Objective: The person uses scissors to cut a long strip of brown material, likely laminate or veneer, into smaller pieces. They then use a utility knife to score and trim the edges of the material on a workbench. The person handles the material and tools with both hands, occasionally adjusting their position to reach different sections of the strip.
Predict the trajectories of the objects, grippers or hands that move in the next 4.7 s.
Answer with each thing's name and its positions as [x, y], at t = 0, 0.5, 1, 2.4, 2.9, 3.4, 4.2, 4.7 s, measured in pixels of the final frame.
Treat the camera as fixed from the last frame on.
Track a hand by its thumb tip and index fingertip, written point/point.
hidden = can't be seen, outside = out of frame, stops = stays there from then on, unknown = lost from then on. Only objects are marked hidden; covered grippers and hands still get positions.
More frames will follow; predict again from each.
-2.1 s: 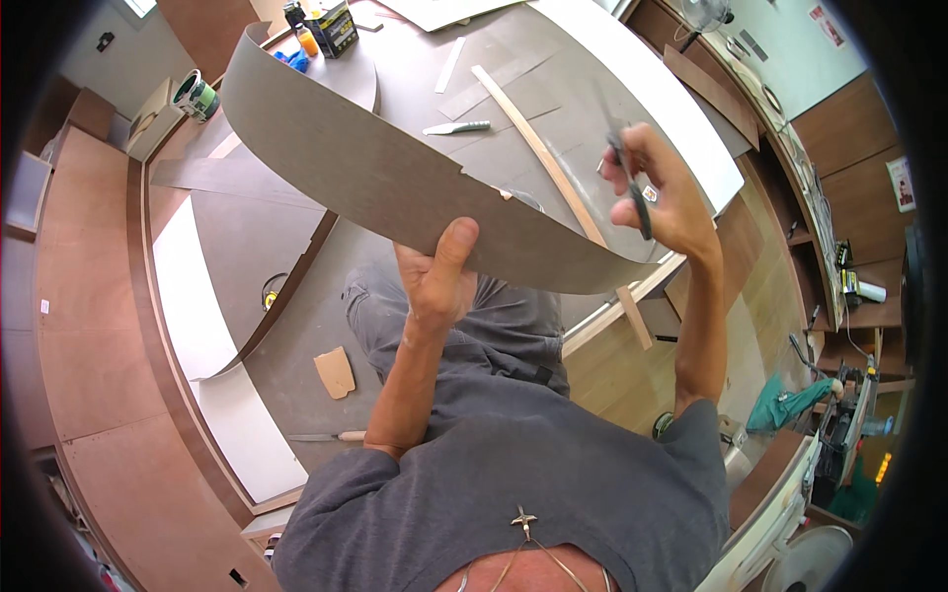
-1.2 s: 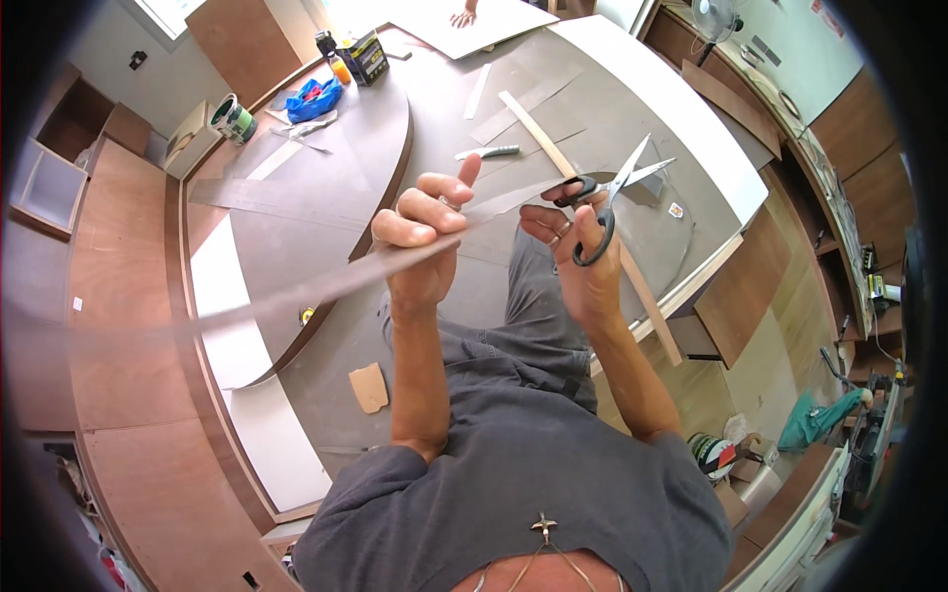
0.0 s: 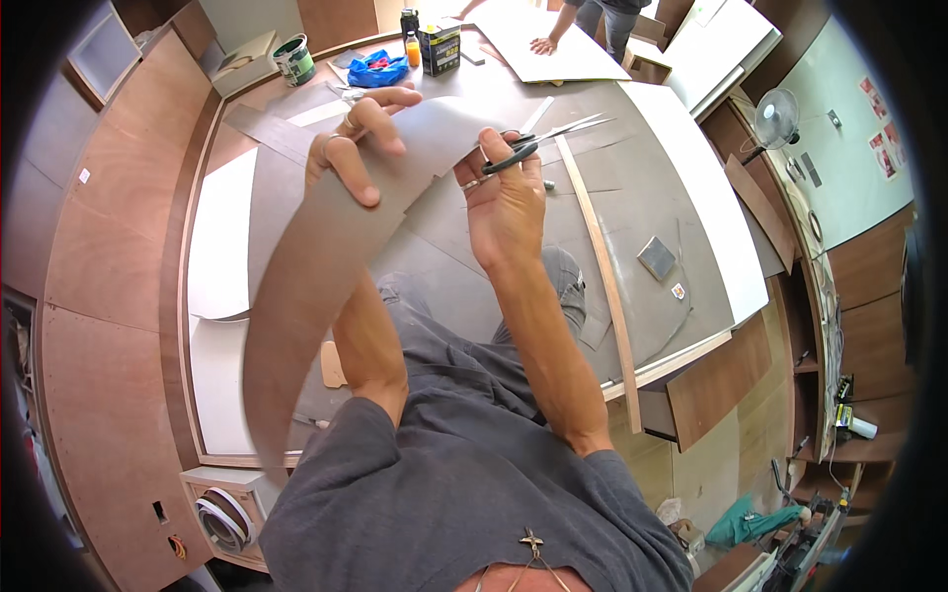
long brown laminate strip: [363, 207] [409, 193] [454, 129] hidden hidden outside [405, 49] [437, 76]
black-handled scissors: [536, 141] [590, 132] [627, 64] outside outside outside [542, 63] [561, 88]
left hand: [365, 196]/[370, 205] [450, 169]/[429, 169] [578, 322]/[591, 299] unknown
right hand: [494, 134]/[510, 137] [541, 127]/[567, 122] [581, 69]/[604, 60] outside [395, 9]/outside [457, 77]/[554, 19] [552, 133]/[621, 99] [576, 166]/[634, 117]

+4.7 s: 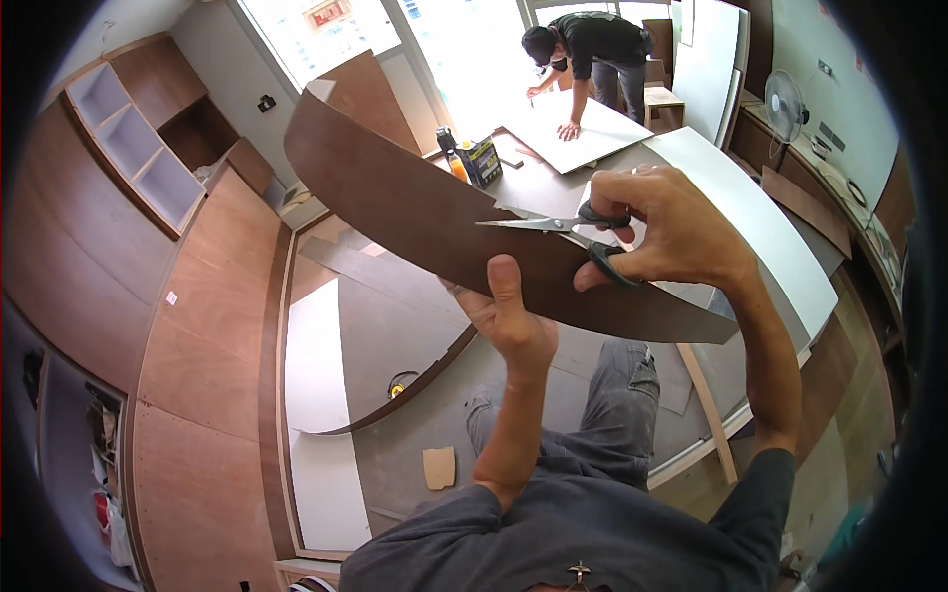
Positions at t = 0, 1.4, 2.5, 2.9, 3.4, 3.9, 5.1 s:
long brown laminate strip: [474, 240] [519, 271] [513, 277] [511, 279] [509, 277] [511, 277] [464, 255]
black-handled scissors: [563, 225] [585, 260] [583, 263] [582, 264] [577, 264] [579, 264] [668, 228]
left hand: [502, 259]/[459, 225] [549, 287]/[525, 252] [545, 294]/[515, 258] [546, 297]/[516, 259] [544, 297]/[514, 259] [541, 296]/[511, 259] [488, 263]/[436, 235]
right hand: [586, 286]/[626, 223] [604, 310]/[643, 258] [601, 322]/[630, 258] [600, 319]/[635, 258] [595, 310]/[637, 258] [599, 324]/[631, 259] [625, 267]/[627, 234]

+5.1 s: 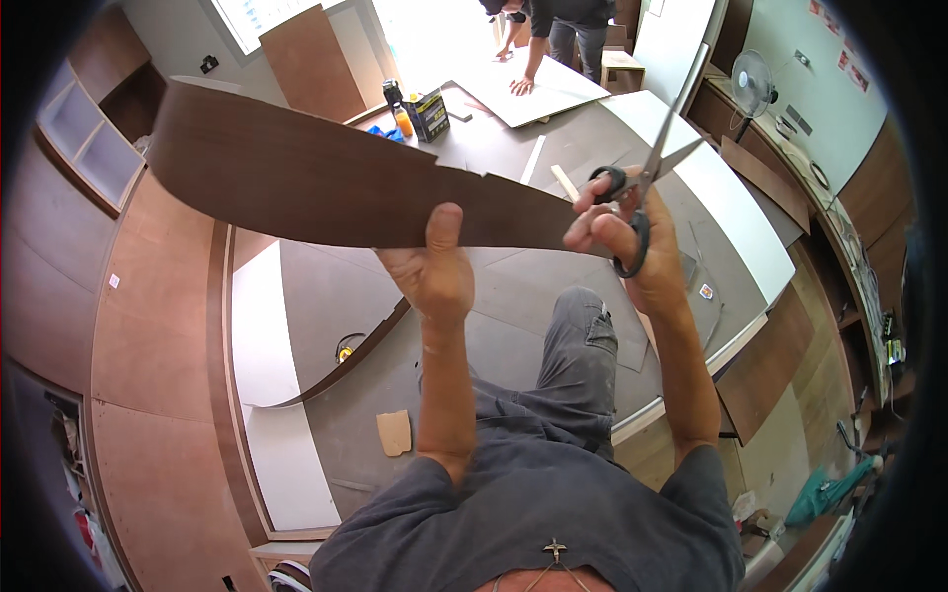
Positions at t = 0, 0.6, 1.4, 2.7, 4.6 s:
long brown laminate strip: [415, 201] [491, 140] [721, 171] [762, 157] [594, 96]
black-handled scissors: [646, 178] [734, 230] [634, 382] [772, 337] hidden
left hand: [441, 210]/[382, 179] outside [649, 136]/[689, 135] [736, 161]/[743, 147] [647, 33]/[659, 11]
right hand: [599, 216]/[598, 182] [663, 274]/[673, 204] [581, 405]/[619, 351] [740, 314]/[784, 303] [813, 153]/[823, 171]

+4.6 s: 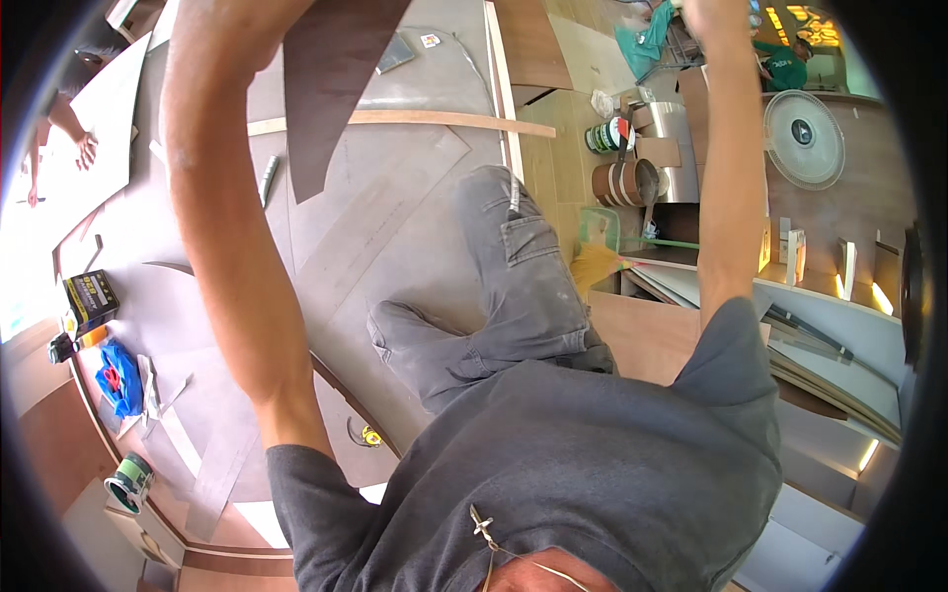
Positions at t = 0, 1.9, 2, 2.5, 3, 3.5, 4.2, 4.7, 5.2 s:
long brown laminate strip: [338, 59] [779, 112] [749, 73] [647, 40] [553, 96] [513, 145] [505, 153] stops
black-handled scissors: hidden [533, 220] [550, 220] [568, 250] [554, 295] [542, 299] [517, 131] stops
right hand: outside [535, 227]/[525, 225] [552, 226]/[539, 225] [570, 251]/[559, 262] [551, 291]/[546, 303] [536, 299]/[545, 301] [510, 138]/[519, 135] stops

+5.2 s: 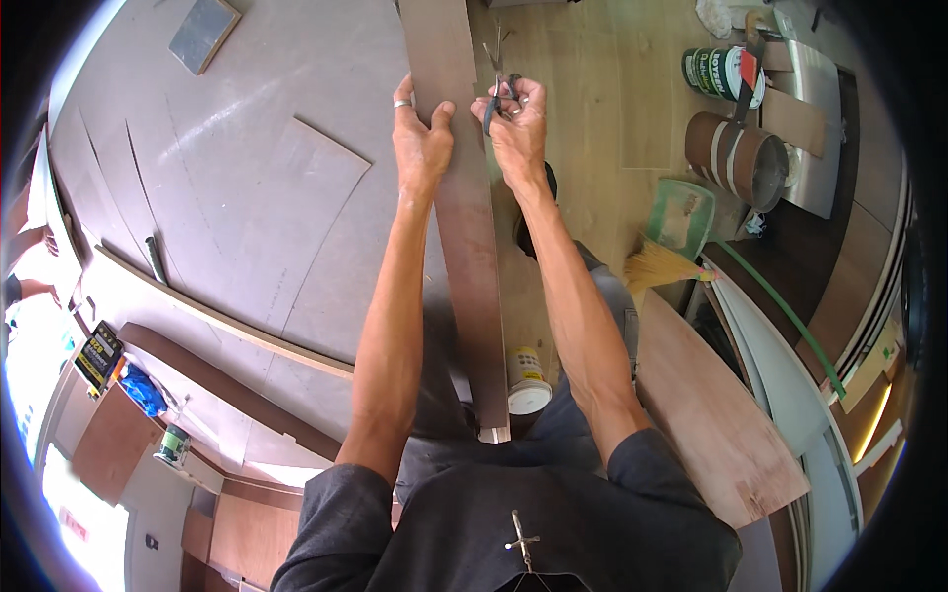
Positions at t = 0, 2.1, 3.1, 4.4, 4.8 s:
long brown laminate strip: [456, 141] [453, 186] [453, 186] [437, 147] [444, 135]
black-handled scissors: [498, 81] [534, 48] [311, 252] [313, 260] [313, 260]
wooden-handled file: hidden hidden [367, 473] [496, 105] [498, 103]
left hand: [445, 106]/[416, 79] [482, 434]/[502, 431] [387, 481]/[381, 473] [452, 110]/[413, 98] [458, 108]/[418, 98]
right hand: [474, 103]/[506, 86] [505, 74]/[527, 43] [327, 254]/[326, 242] [473, 107]/[477, 109] [472, 105]/[479, 109]

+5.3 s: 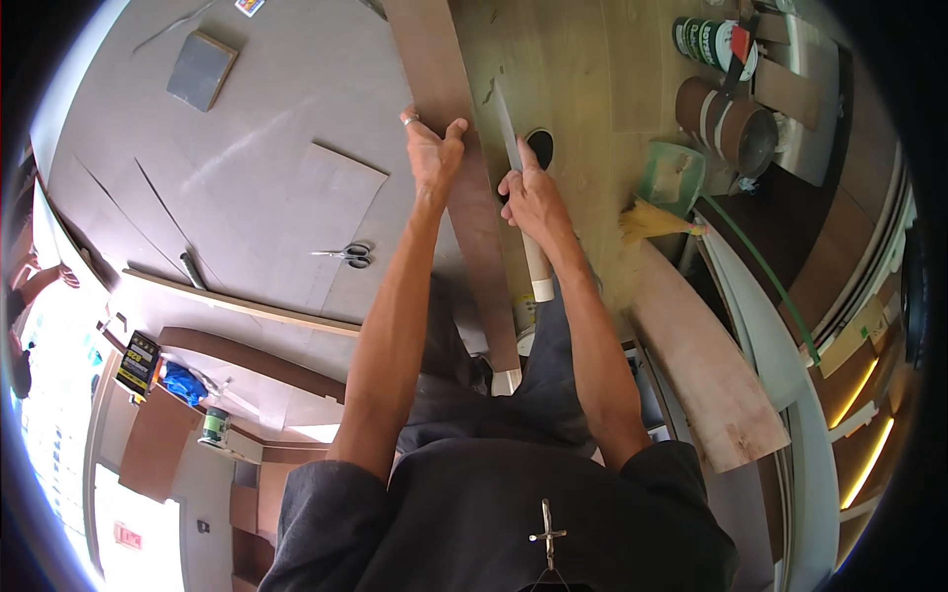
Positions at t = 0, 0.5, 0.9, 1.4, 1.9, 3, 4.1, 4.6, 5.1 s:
long brown laminate strip: [452, 133] [472, 144] [475, 141] [477, 140] [475, 141] [470, 146] [472, 141] stops
right hand: [516, 176]/[519, 141] [505, 177]/[509, 139] [510, 168]/[510, 127] [494, 172]/[507, 128] [506, 155]/[506, 120] [496, 162]/[501, 126] [499, 157]/[507, 121] [496, 151]/[501, 118] [501, 149]/[502, 113]

